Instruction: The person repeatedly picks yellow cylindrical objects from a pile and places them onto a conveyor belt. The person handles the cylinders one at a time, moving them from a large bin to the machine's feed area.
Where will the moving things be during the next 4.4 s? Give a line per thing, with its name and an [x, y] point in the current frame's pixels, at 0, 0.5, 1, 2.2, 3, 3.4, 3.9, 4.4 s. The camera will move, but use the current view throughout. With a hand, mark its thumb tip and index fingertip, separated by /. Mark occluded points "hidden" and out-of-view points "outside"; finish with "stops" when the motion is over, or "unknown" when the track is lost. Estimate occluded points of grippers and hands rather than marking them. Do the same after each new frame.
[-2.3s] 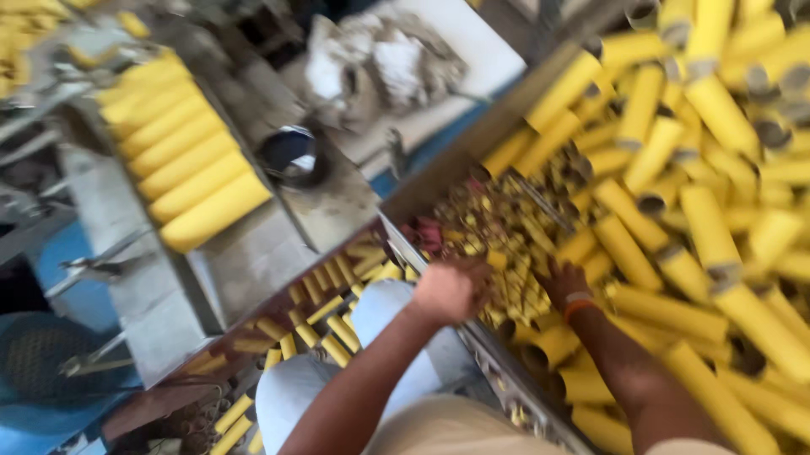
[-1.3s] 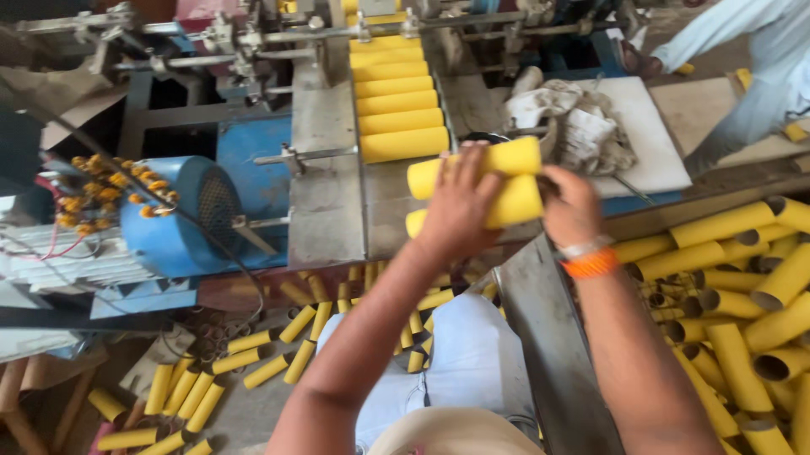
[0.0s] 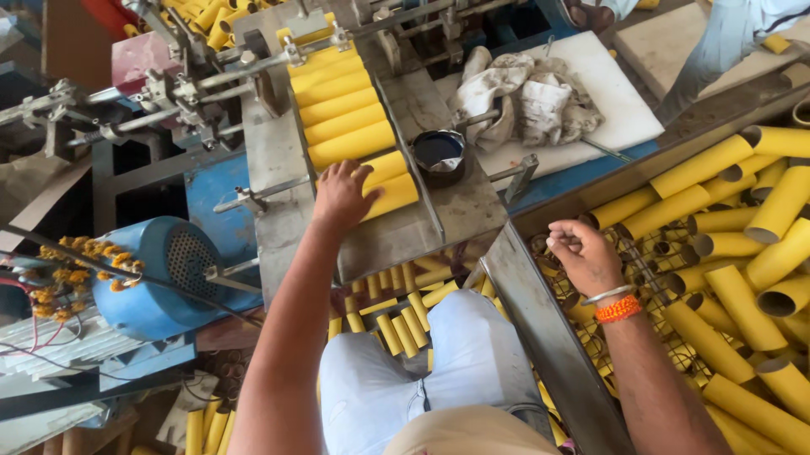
yellow cardboard tube: hidden hidden [633, 390] [656, 315] [443, 228] [353, 167] [376, 154] hidden
yellow cardboard tube: hidden hidden [669, 406] [669, 359] [602, 199] [384, 209] [367, 194] hidden
left hand: [375, 195]/[368, 172] [423, 213]/[420, 195] [588, 361]/[595, 333] [631, 318]/[653, 296] [411, 260]/[402, 222] [338, 191]/[329, 160] [441, 188]/[447, 175] [563, 333]/[578, 307]
right hand: [551, 242]/[553, 229] [644, 303]/[647, 293] [657, 373]/[674, 365] [689, 344]/[696, 322] [655, 226]/[680, 210] [434, 201]/[438, 179] [528, 255]/[528, 240] outside

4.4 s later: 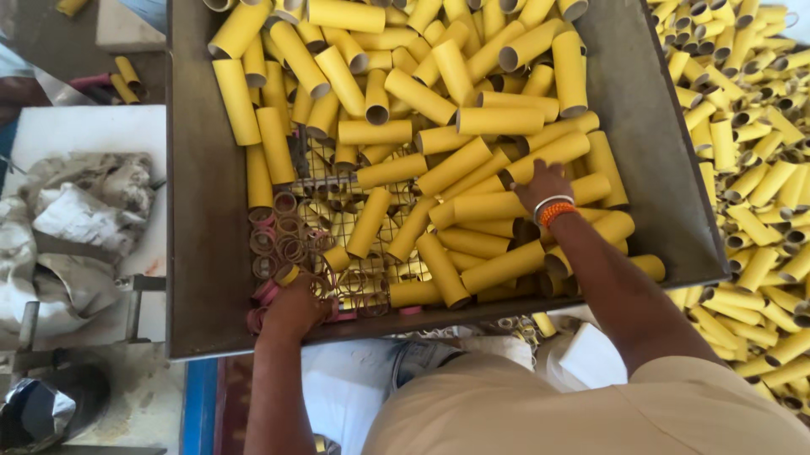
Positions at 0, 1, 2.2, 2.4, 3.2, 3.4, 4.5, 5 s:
pair of yellow cardboard tubes: [487, 202] [303, 198] outside outside outside outside outside hidden
pair of yellow cardboard tubes: hidden hidden hidden hidden [387, 220] [377, 223] outside outside
left hand: [331, 307]/[316, 277] [249, 237]/[242, 235] outside outside unknown
right hand: [508, 189]/[528, 167] [308, 142]/[290, 118] [212, 321]/[199, 308] [308, 242]/[304, 231] [386, 195]/[387, 170] [378, 189]/[377, 177] [168, 356]/[157, 345] [336, 212]/[320, 191]

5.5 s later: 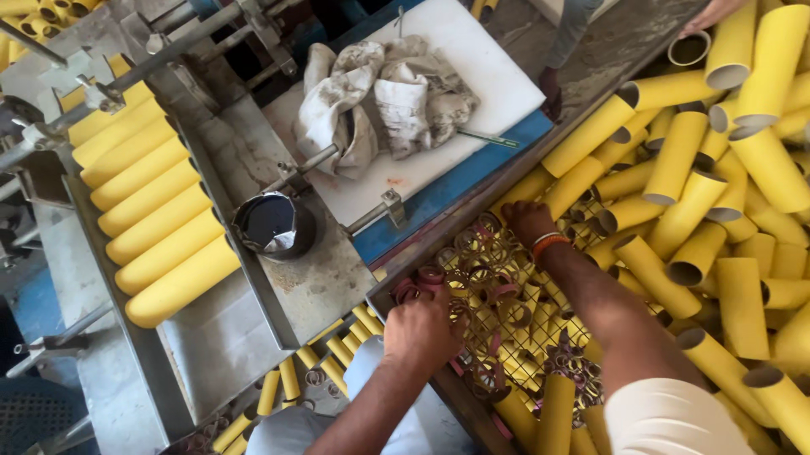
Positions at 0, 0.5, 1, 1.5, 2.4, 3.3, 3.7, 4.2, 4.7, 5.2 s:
pair of yellow cardboard tubes: [544, 192] [532, 240] [330, 332] [209, 316] [172, 264] [172, 264] [172, 264] [172, 264] [172, 264] hidden
pair of yellow cardboard tubes: hidden hidden hidden hidden hidden [627, 264] [501, 314] [240, 300] [232, 293] [187, 268]
left hand: [467, 322]/[438, 295] [474, 318]/[450, 282] [369, 376]/[309, 312] [256, 325]/[219, 280] [474, 329]/[460, 308] [472, 322]/[451, 307] [420, 404]/[402, 325] [240, 354]/[202, 313] [262, 347]/[222, 313] [550, 393]/[535, 362]
right hand: [514, 226]/[511, 212] [538, 228]/[536, 227] [444, 247]/[438, 225] [311, 262]/[301, 253] [589, 271]/[601, 256] [640, 236]/[631, 216] [570, 260]/[567, 223] [244, 305]/[253, 293] [697, 266]/[764, 240] [644, 269]/[673, 253]

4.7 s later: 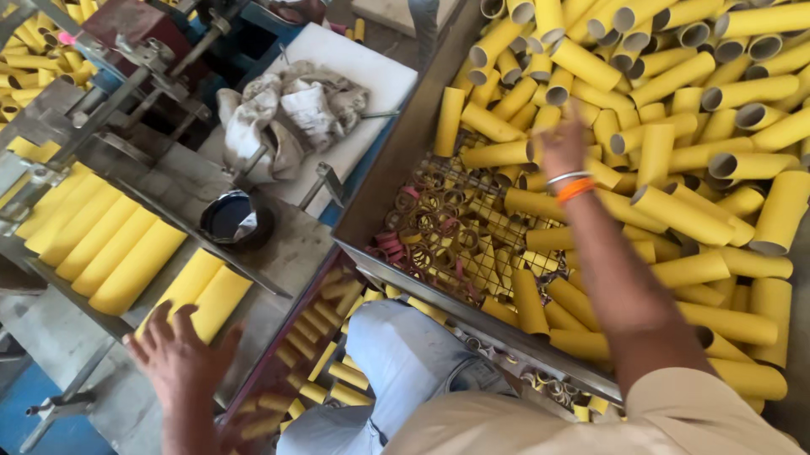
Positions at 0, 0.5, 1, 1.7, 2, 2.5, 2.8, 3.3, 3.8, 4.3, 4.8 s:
pair of yellow cardboard tubes: [196, 301] [145, 290] [145, 290] [145, 290] [145, 290] [145, 290] hidden hidden hidden hidden hidden
pair of yellow cardboard tubes: [494, 139] [494, 139] [484, 144] [569, 97] [385, 224] [194, 315] [192, 306] [141, 306] stops
pair of yellow cardboard tubes: hidden hidden hidden hidden hidden hidden hidden [579, 261] [584, 253] [512, 224] [267, 300]
left hand: [239, 329]/[192, 310] [475, 253]/[458, 240] [455, 234]/[446, 235] [461, 225]/[451, 216] [399, 289]/[343, 252] [227, 343]/[175, 324] [216, 342]/[167, 322] [461, 282]/[451, 261] [459, 281]/[446, 268] [456, 279]/[447, 262] [341, 325]/[287, 290]
right hand: [541, 132]/[568, 95] [526, 165]/[542, 147] [509, 144]/[525, 133] [610, 63]/[610, 51] [424, 179]/[412, 149] [202, 277]/[202, 264] [368, 257]/[365, 243] [461, 291]/[453, 275] [586, 239]/[599, 220] [541, 209]/[542, 193] [357, 204]/[353, 172]

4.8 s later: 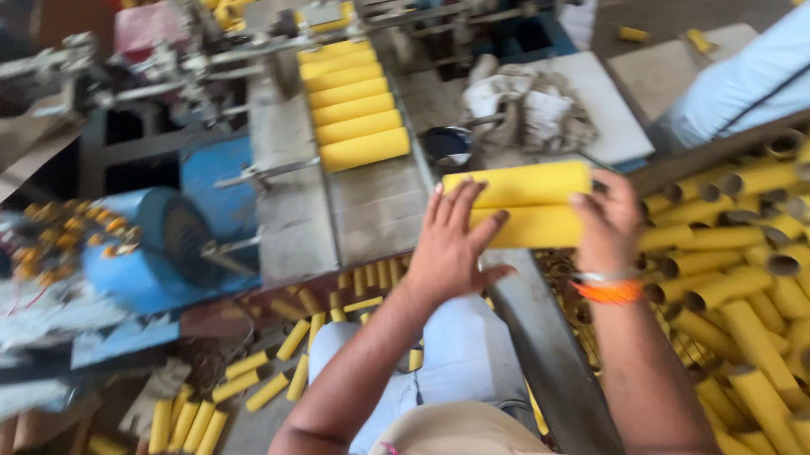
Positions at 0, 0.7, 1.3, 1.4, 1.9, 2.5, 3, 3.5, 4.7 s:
pair of yellow cardboard tubes: [519, 206] [377, 194] [379, 166] [379, 166] [379, 166] [379, 166] [379, 166] [379, 166] hidden
pair of yellow cardboard tubes: hidden hidden hidden hidden hidden [756, 391] [505, 198] [372, 217] [367, 162]
left hand: [507, 273]/[499, 217] [383, 235]/[374, 185] [583, 329]/[577, 300] [584, 326]/[579, 295] [587, 321]/[581, 297] [586, 322]/[584, 292] [518, 257]/[500, 194] [384, 251]/[373, 207] [613, 310]/[607, 293]
right hand: [576, 200]/[595, 175] [584, 288]/[594, 268] [748, 443]/[780, 444] [741, 446]/[780, 444] [743, 431]/[789, 430] [773, 392]/[757, 382] [551, 189]/[557, 164] [439, 214]/[442, 204] [729, 273]/[774, 260]

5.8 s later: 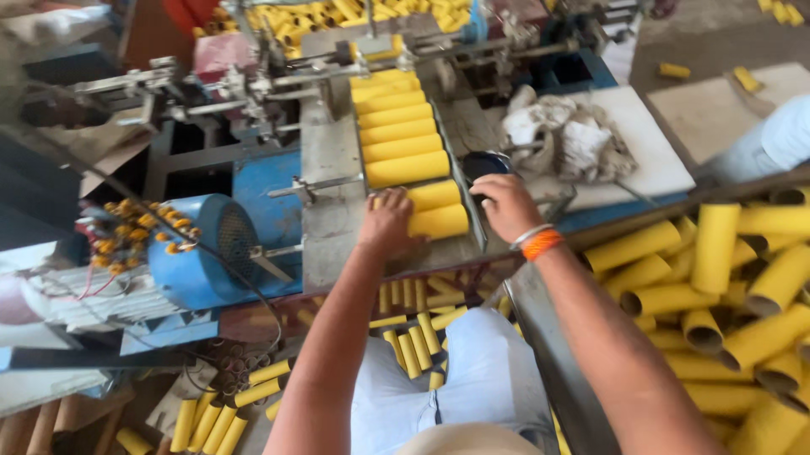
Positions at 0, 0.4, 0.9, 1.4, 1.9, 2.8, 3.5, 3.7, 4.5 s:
pair of yellow cardboard tubes: [427, 211] [427, 194] [409, 173] [409, 173] [409, 173] hidden hidden hidden hidden
pair of yellow cardboard tubes: hidden hidden [679, 240] [652, 263] [437, 224] [423, 177] stops
yellow cardboard tube: hidden hidden hidden hidden hidden [598, 278] [635, 260] [647, 204] [419, 218]
left hand: [427, 238]/[409, 198] [443, 227]/[431, 193] [617, 314]/[611, 301] [589, 304]/[583, 267] [458, 258]/[439, 206] [509, 315]/[496, 271] [503, 325]/[491, 285] [496, 312]/[484, 267] [465, 253]/[459, 214]
right hand: [484, 203]/[475, 191] [668, 317]/[671, 306] [625, 260]/[627, 244] [701, 271]/[691, 246] [477, 209]/[466, 191] [610, 271]/[620, 250] [666, 268]/[670, 256] [703, 226]/[704, 223] [610, 247]/[630, 226]

